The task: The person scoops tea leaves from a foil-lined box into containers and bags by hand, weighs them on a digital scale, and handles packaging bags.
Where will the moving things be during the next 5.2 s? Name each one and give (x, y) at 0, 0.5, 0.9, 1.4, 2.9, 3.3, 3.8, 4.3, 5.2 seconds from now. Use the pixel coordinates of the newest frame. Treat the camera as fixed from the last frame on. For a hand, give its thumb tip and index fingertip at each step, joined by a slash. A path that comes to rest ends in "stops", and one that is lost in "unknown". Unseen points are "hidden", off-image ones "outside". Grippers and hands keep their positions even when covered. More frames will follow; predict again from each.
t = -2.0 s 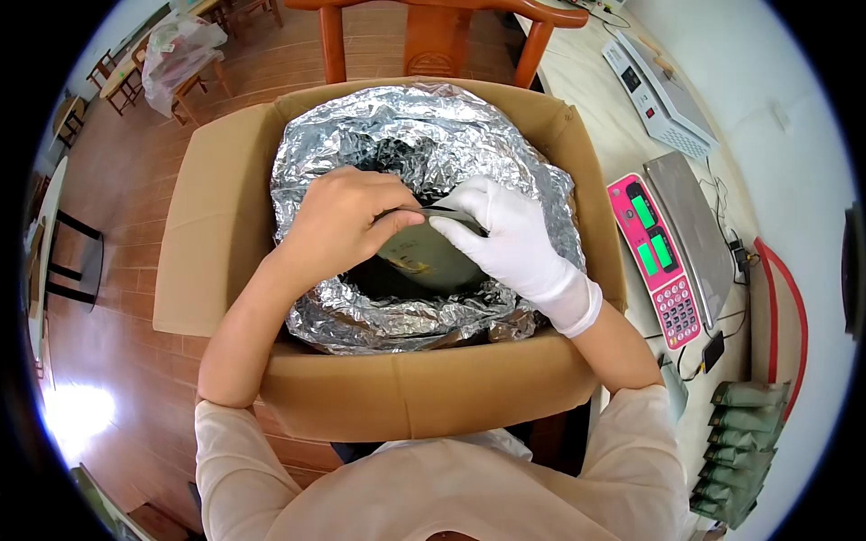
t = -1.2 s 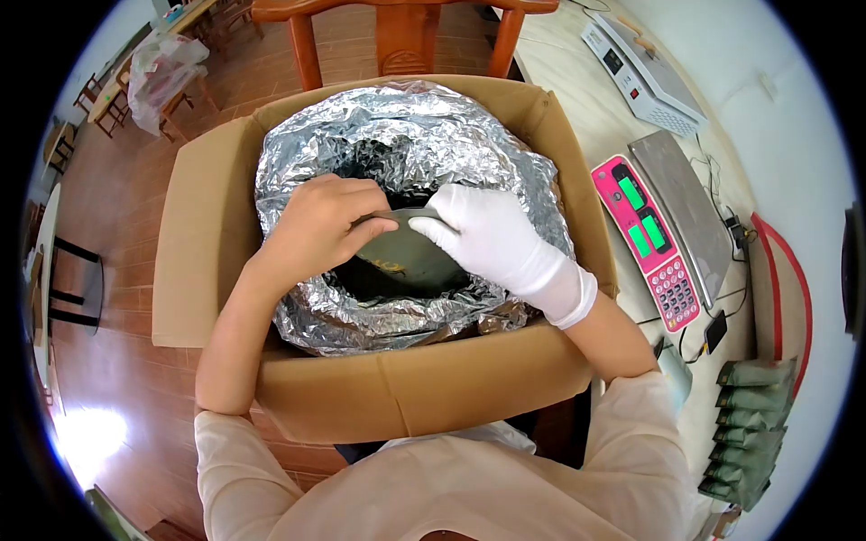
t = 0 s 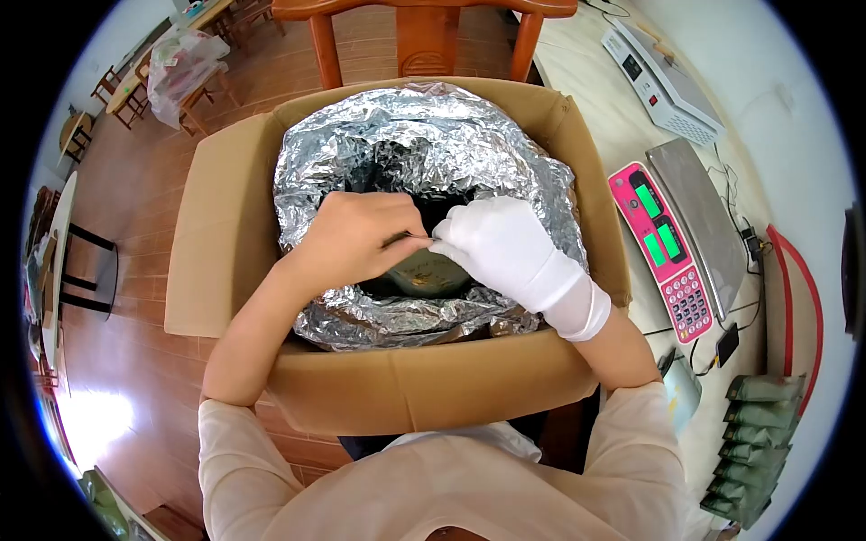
green tea pouch with gold lettering: (426, 268) (408, 236) (395, 232) (395, 253) (408, 247) (408, 257) (408, 267) (410, 254) (591, 175)
left hand: (421, 239)/(407, 232) (417, 224)/(402, 204) (399, 203)/(391, 192) (424, 226)/(422, 215) (400, 205)/(397, 205) (401, 224)/(396, 221) (392, 234)/(395, 231) (390, 221)/(396, 215) (331, 148)/(339, 145)
right hand: (440, 252)/(461, 241) (452, 233)/(469, 224) (464, 225)/(483, 217) (438, 232)/(456, 221) (448, 232)/(460, 225) (440, 238)/(460, 232) (443, 242)/(466, 238) (456, 229)/(473, 225) (737, 186)/(729, 173)

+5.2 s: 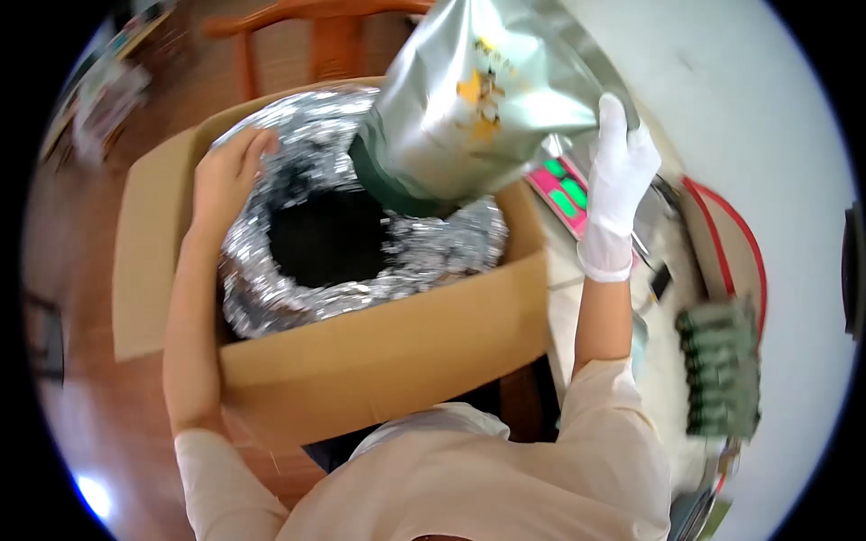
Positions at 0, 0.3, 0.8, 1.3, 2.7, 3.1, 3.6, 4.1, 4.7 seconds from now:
green tea pouch with gold lettering: (474, 101) (742, 263) (720, 464) (716, 465) (722, 451) (722, 451) (722, 451) hidden hidden
green tea pouch with gold lettering: (639, 341) (639, 341) (639, 341) (639, 341) (605, 372) (609, 376) (588, 161) (353, 151) (363, 175)
left hand: (260, 140)/(266, 138) (287, 162)/(294, 157) (277, 182)/(279, 181) (274, 203)/(269, 201) (314, 203)/(319, 202) (323, 209)/(328, 209) (442, 191)/(404, 82) (288, 102)/(305, 108) (329, 110)/(341, 135)
right hand: (608, 102)/(602, 98) (816, 317)/(806, 307) (758, 464)/(752, 472) (741, 471)/(733, 475) (584, 400)/(600, 382) (651, 384)/(653, 373) (671, 249)/(659, 231) (395, 104)/(405, 97) (348, 145)/(373, 145)

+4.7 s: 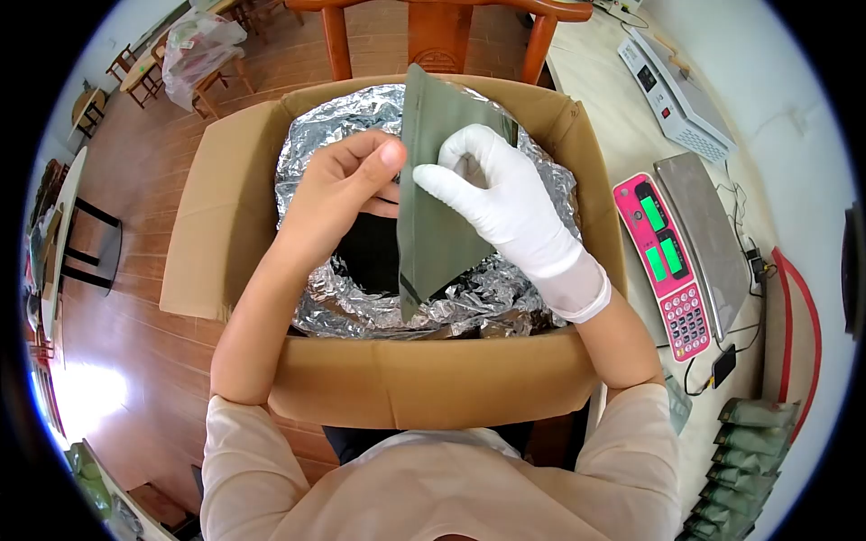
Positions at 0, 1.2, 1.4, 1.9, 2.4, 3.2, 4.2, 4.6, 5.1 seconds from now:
green tea pouch with gold lettering: (444, 196) (447, 66) (393, 107) (368, 124) (391, 122) (422, 102) (443, 117) (447, 97) (619, 149)
left hand: (395, 138)/(414, 160) (420, 178)/(414, 168) (426, 189)/(429, 176) (412, 159)/(418, 161) (412, 171)/(414, 176) (386, 143)/(393, 119) (371, 134)/(371, 108) (446, 225)/(472, 179) (580, 386)/(661, 380)
right hand: (418, 179)/(451, 180) (428, 200)/(420, 134) (440, 180)/(400, 139) (426, 166)/(416, 132) (436, 178)/(437, 150) (451, 150)/(447, 115) (391, 218)/(363, 170) (458, 180)/(442, 176) (625, 248)/(606, 224)

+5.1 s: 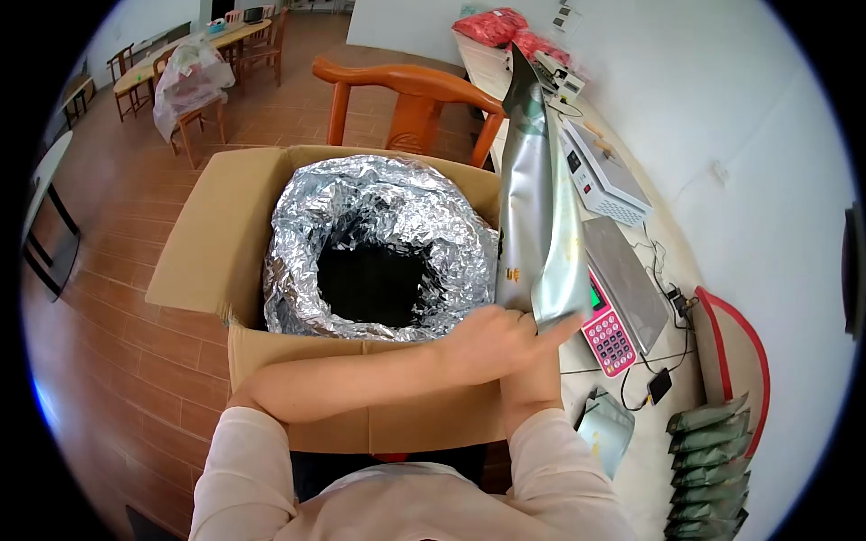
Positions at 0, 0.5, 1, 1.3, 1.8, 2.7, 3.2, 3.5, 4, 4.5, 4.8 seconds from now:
green tea pouch with gold lettering: (539, 203) (593, 246) (587, 268) (624, 218) (669, 229) (501, 166) (356, 248) (345, 246) (339, 244) (336, 237) (337, 237)
left hand: (527, 342)/(580, 316) (577, 215)/(600, 156) (577, 188)/(579, 144) (560, 321)/(583, 236) (575, 303)/(579, 288) (440, 129)/(460, 120) (338, 211)/(337, 204) (319, 233)/(320, 224) (315, 228)/(318, 220) (312, 228)/(316, 232) (312, 233)/(314, 237)
right hand: (539, 237)/(527, 227) (580, 223)/(567, 212) (591, 218)/(578, 204) (594, 206)/(582, 193) (599, 218)/(586, 203) (503, 194)/(478, 168) (421, 267)/(412, 272) (378, 294)/(386, 284) (374, 323)/(386, 301) (365, 341)/(365, 320) (363, 317)/(357, 316)

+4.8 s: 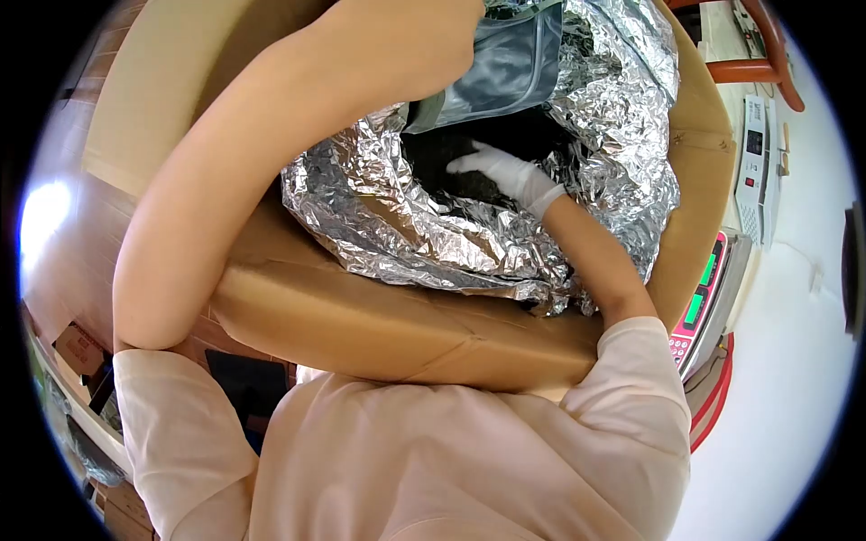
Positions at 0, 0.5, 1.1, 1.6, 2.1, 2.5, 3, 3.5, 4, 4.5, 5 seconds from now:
green tea pouch with gold lettering: (498, 68) (480, 74) (461, 119) (487, 71) (494, 60) (495, 61) (485, 60) (480, 84) (460, 107) (485, 58) (492, 57)
handful of dark tea leaves: (460, 179) (520, 158) (535, 90) hidden hidden hidden hidden hidden hidden hidden hidden
handful of dark tea leaves: hidden hidden hidden hidden hidden hidden (466, 179) (563, 172) (523, 93) hidden hidden
left hand: (445, 34)/(441, 39) (437, 57)/(435, 56) (460, 88)/(451, 104) (448, 41)/(454, 34) (447, 29)/(453, 27) (453, 28)/(457, 23) (445, 28)/(439, 30) (450, 72)/(442, 96) (449, 78)/(439, 91) (437, 23)/(445, 17) (447, 23)/(446, 27)
right hand: (452, 168)/(442, 155) (519, 122)/(497, 117) (558, 55)/(570, 52) (582, 106)/(548, 98) (392, 164)/(396, 120) (410, 192)/(393, 162) (451, 174)/(433, 166) (578, 159)/(531, 117) (557, 56)/(538, 41) (531, 114)/(515, 117) (423, 189)/(432, 148)

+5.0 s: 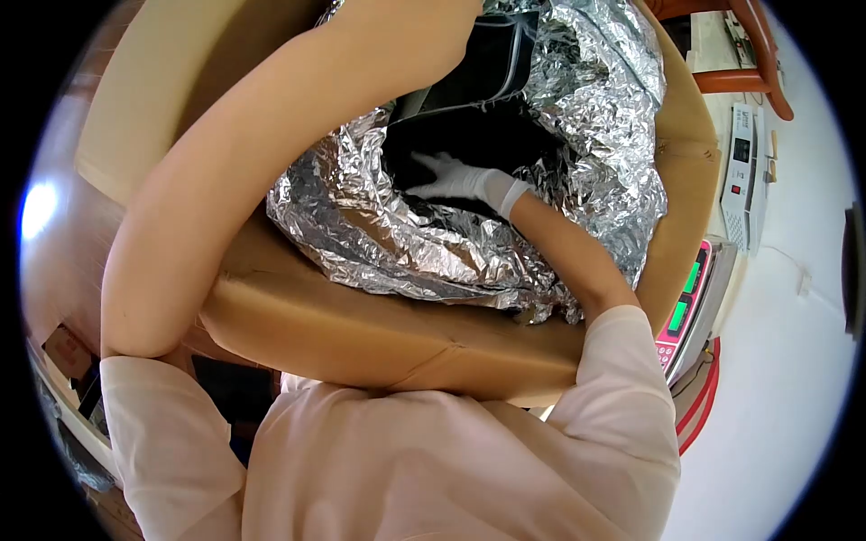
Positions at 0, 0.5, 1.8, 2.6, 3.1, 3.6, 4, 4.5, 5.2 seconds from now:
green tea pouch with gold lettering: (480, 65) (477, 65) (467, 101) (479, 55) (488, 61) (483, 60) (471, 52) (462, 71) (450, 122)
handful of dark tea leaves: hidden (406, 180) (577, 128) hidden hidden hidden hidden hidden hidden
handful of dark tea leaves: hidden hidden hidden hidden hidden hidden (428, 190) (487, 171) (520, 111)
left hand: (436, 29)/(435, 33) (439, 30)/(440, 35) (449, 74)/(449, 73) (435, 15)/(443, 16) (451, 5)/(445, 15) (443, 13)/(437, 22) (430, 14)/(425, 17) (428, 27)/(436, 24) (455, 83)/(450, 82)
right hand: (408, 196)/(417, 155) (402, 211)/(399, 177) (624, 86)/(571, 70) (562, 126)/(529, 117) (408, 104)/(413, 84) (373, 200)/(368, 165) (424, 182)/(390, 177) (503, 137)/(480, 140) (586, 69)/(525, 61)

